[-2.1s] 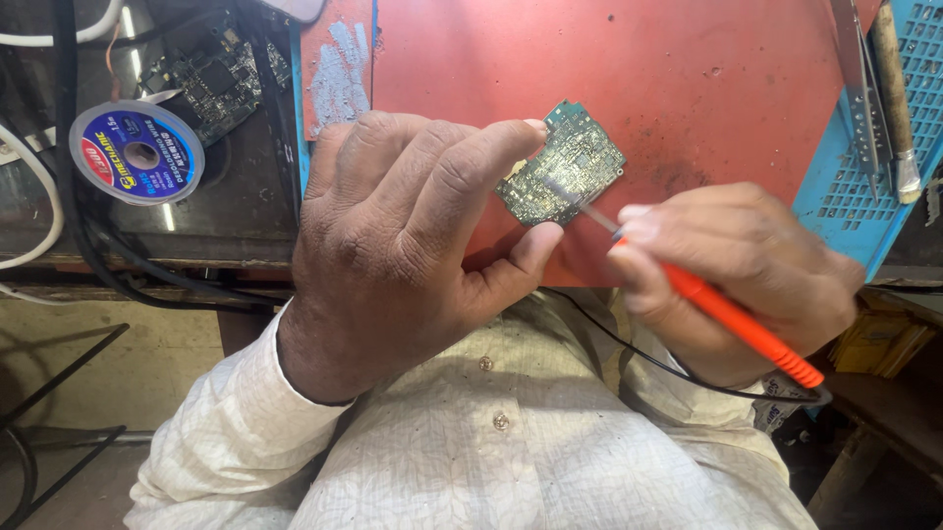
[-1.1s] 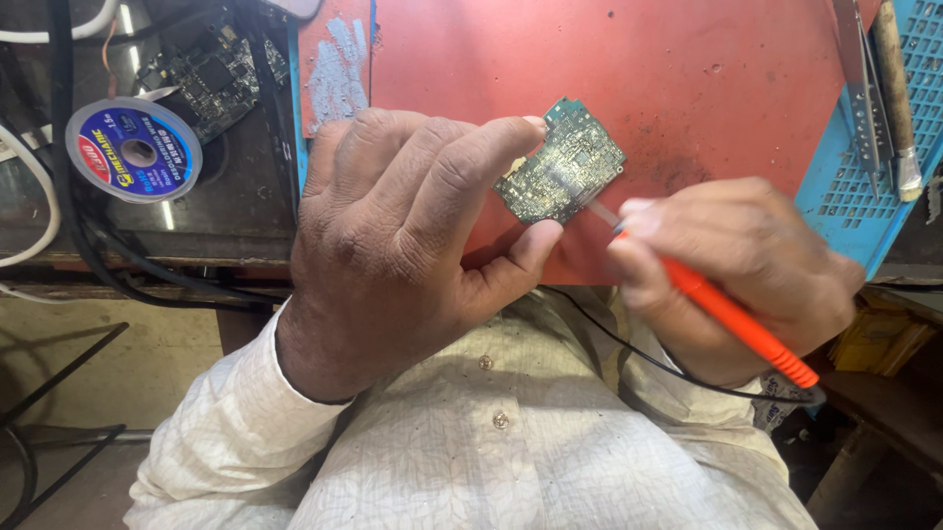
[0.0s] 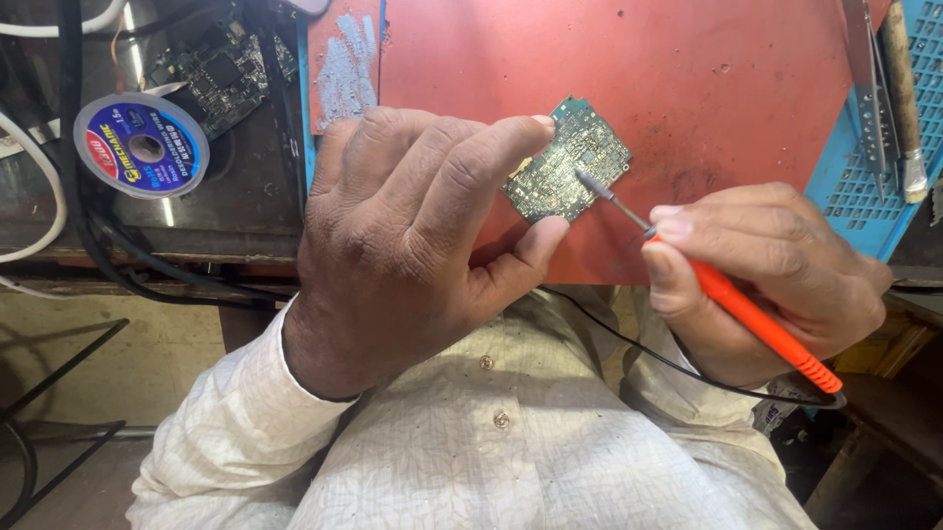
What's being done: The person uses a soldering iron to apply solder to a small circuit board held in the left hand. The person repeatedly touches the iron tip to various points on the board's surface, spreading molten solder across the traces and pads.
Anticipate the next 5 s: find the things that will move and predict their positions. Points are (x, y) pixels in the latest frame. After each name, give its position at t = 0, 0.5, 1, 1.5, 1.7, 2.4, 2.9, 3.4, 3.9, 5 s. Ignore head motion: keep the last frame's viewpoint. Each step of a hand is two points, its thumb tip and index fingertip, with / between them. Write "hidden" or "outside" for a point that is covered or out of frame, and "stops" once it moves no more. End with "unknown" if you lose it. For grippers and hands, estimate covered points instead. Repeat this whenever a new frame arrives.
orange-handled soldering iron: (709, 280) (741, 256) (802, 227) (674, 292) (660, 290) (678, 289) (663, 294) (680, 284) (675, 287) (662, 287)
small green circuit board: (569, 163) (571, 163) (558, 147) (538, 148) (542, 146) stops
left hand: (547, 218)/(534, 123) (534, 232)/(566, 94) (541, 202)/outside (518, 225)/(452, 59) (541, 230)/(458, 60) (547, 238)/(472, 73) (546, 238)/(476, 75) stops
right hand: (644, 257)/(673, 239) (773, 259)/(763, 230) (871, 224)/(779, 219) (621, 251)/(651, 239) (606, 245)/(637, 236) (614, 253)/(642, 236) (608, 256)/(639, 240) (620, 239)/(650, 225) (615, 242)/(647, 229) (609, 237)/(641, 224)

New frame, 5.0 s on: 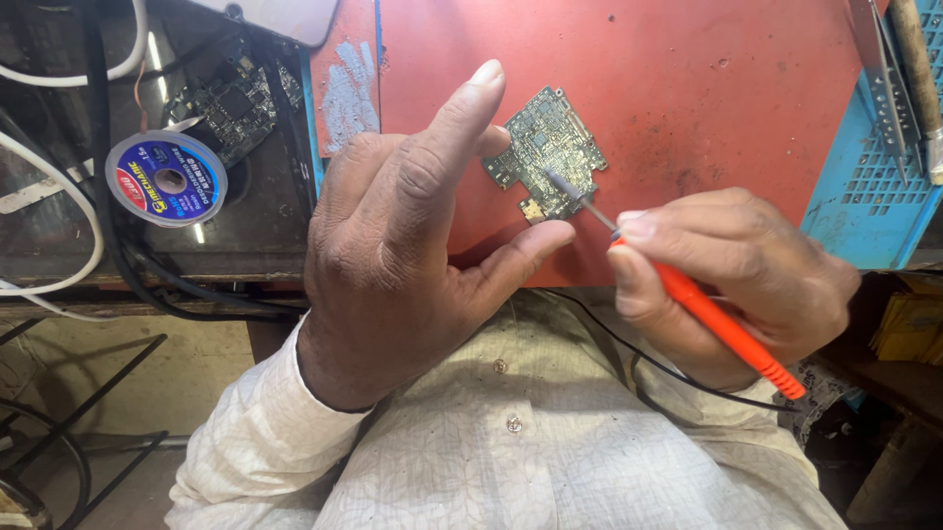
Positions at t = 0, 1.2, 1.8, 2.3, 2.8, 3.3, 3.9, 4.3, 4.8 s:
orange-handled soldering iron: (676, 284) (685, 271) (705, 265) (685, 273) (661, 275) (675, 266) (689, 256) stops
left hand: (559, 240)/(478, 91) (558, 239)/(478, 88) (563, 239)/(479, 91) (545, 235)/(478, 91) (527, 224)/(460, 78) (534, 230)/(473, 78) (539, 227)/(474, 76) (537, 229)/(477, 77) (544, 230)/(478, 76)
right hand: (620, 237)/(651, 222) (614, 232)/(645, 211) (646, 221)/(679, 203) (622, 239)/(654, 225) (599, 235)/(627, 213) (611, 214)/(643, 197) (613, 218)/(641, 199) (611, 213)/(643, 196) (626, 215)/(654, 196)

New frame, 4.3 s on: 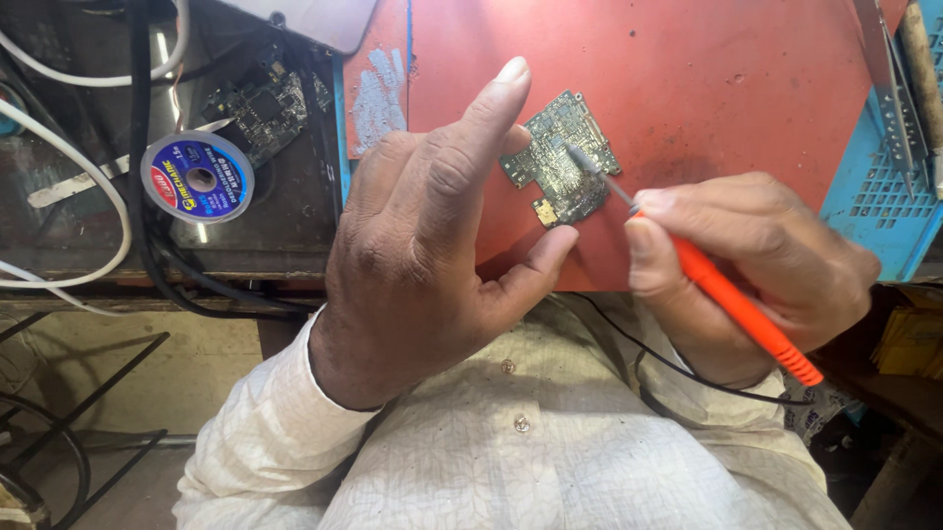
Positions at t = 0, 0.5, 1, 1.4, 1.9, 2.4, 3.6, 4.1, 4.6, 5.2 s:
orange-handled soldering iron: (695, 265) (701, 261) (695, 266) (688, 266) (693, 260) (693, 258) (690, 259) (688, 255) (679, 258) (676, 258)
right hand: (623, 220)/(655, 205) (637, 223)/(666, 205) (627, 227)/(654, 207) (618, 227)/(648, 206) (620, 223)/(650, 204) (621, 220)/(652, 196) (609, 216)/(639, 186) (617, 223)/(646, 194) stops

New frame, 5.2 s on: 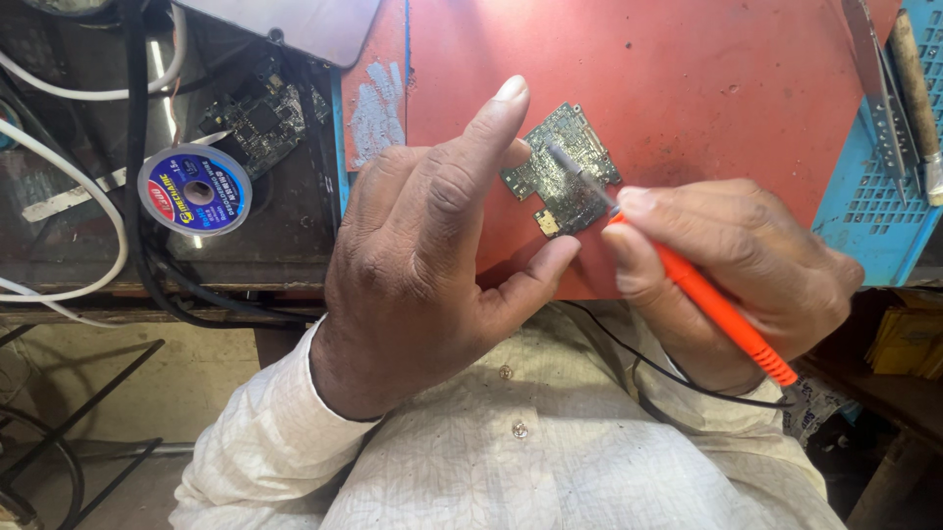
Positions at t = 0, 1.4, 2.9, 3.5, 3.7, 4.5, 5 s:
orange-handled soldering iron: (673, 265) (781, 282) (737, 301) (725, 301) (729, 298) (754, 306) (724, 308)
small green circuit board: (563, 169) (570, 170) (577, 204) stops
left hand: (561, 246)/(504, 100) (544, 236)/(512, 96) (541, 248)/(539, 108) (520, 251)/(527, 110) (521, 248)/(530, 109) (527, 249)/(525, 111) (542, 255)/(526, 122)
right hand: (613, 235)/(639, 208) (708, 230)/(725, 205) (685, 262)/(715, 248) (661, 269)/(691, 254) (668, 267)/(695, 251) (683, 263)/(711, 245) (663, 258)/(691, 240)

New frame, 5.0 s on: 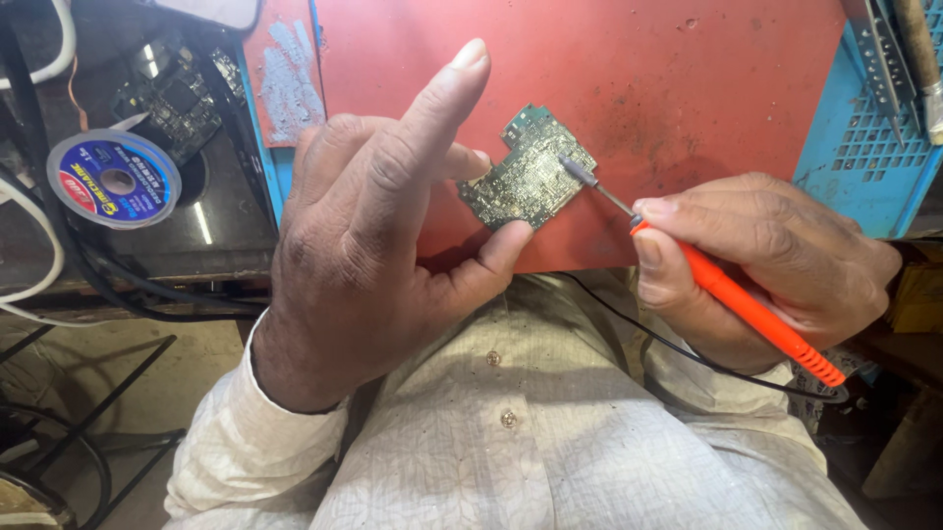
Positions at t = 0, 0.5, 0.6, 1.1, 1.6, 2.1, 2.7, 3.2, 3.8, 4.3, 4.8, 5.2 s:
orange-handled soldering iron: (704, 272) (706, 274) (710, 270) (695, 277) (706, 268) (682, 278) (674, 278) (691, 274) (688, 269) (668, 276) (717, 290) (701, 269)
left hand: (509, 228)/(457, 80) (518, 228)/(462, 88) (521, 229)/(464, 87) (527, 233)/(467, 95) (528, 231)/(468, 93) (524, 228)/(470, 89) (524, 229)/(471, 90) (525, 228)/(472, 89) (523, 229)/(475, 91) (518, 230)/(475, 90) (528, 228)/(478, 92) (522, 226)/(481, 95)
right hand: (639, 223)/(667, 202) (640, 228)/(667, 205) (642, 225)/(670, 202) (635, 230)/(663, 208) (633, 231)/(662, 205) (624, 234)/(647, 209) (615, 235)/(643, 206) (629, 234)/(653, 209) (619, 232)/(647, 205) (614, 243)/(640, 216) (633, 249)/(662, 212) (631, 229)/(668, 201)

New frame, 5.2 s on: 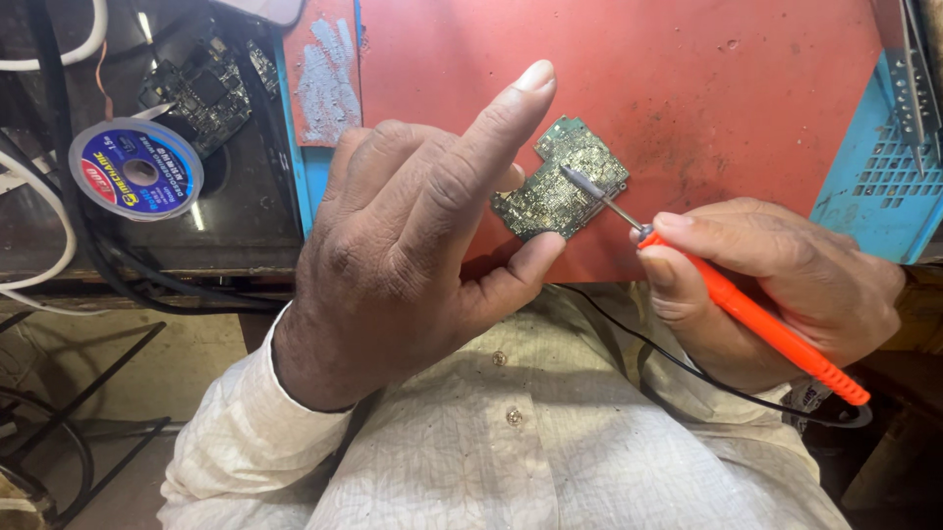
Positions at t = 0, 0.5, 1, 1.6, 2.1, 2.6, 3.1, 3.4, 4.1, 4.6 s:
orange-handled soldering iron: (716, 286) (713, 287) (721, 282) (723, 280) (743, 302) (659, 291) (665, 301) (670, 297) (666, 298) (675, 289)
small green circuit board: (564, 181) (567, 182) (565, 182) (565, 181) (549, 182) (556, 157) stops
left hand: (540, 234)/(520, 105) (540, 237)/(524, 104) (541, 234)/(520, 104) (541, 239)/(519, 108) (501, 250)/(500, 76) (519, 242)/(460, 79) (559, 261)/(471, 71) (557, 263)/(471, 71) (564, 258)/(485, 78) (539, 239)/(483, 65)
right hand: (647, 242)/(686, 217) (649, 239)/(685, 217) (645, 241)/(683, 215) (661, 244)/(696, 217) (690, 257)/(718, 232) (613, 249)/(644, 234) (622, 247)/(647, 233) stops

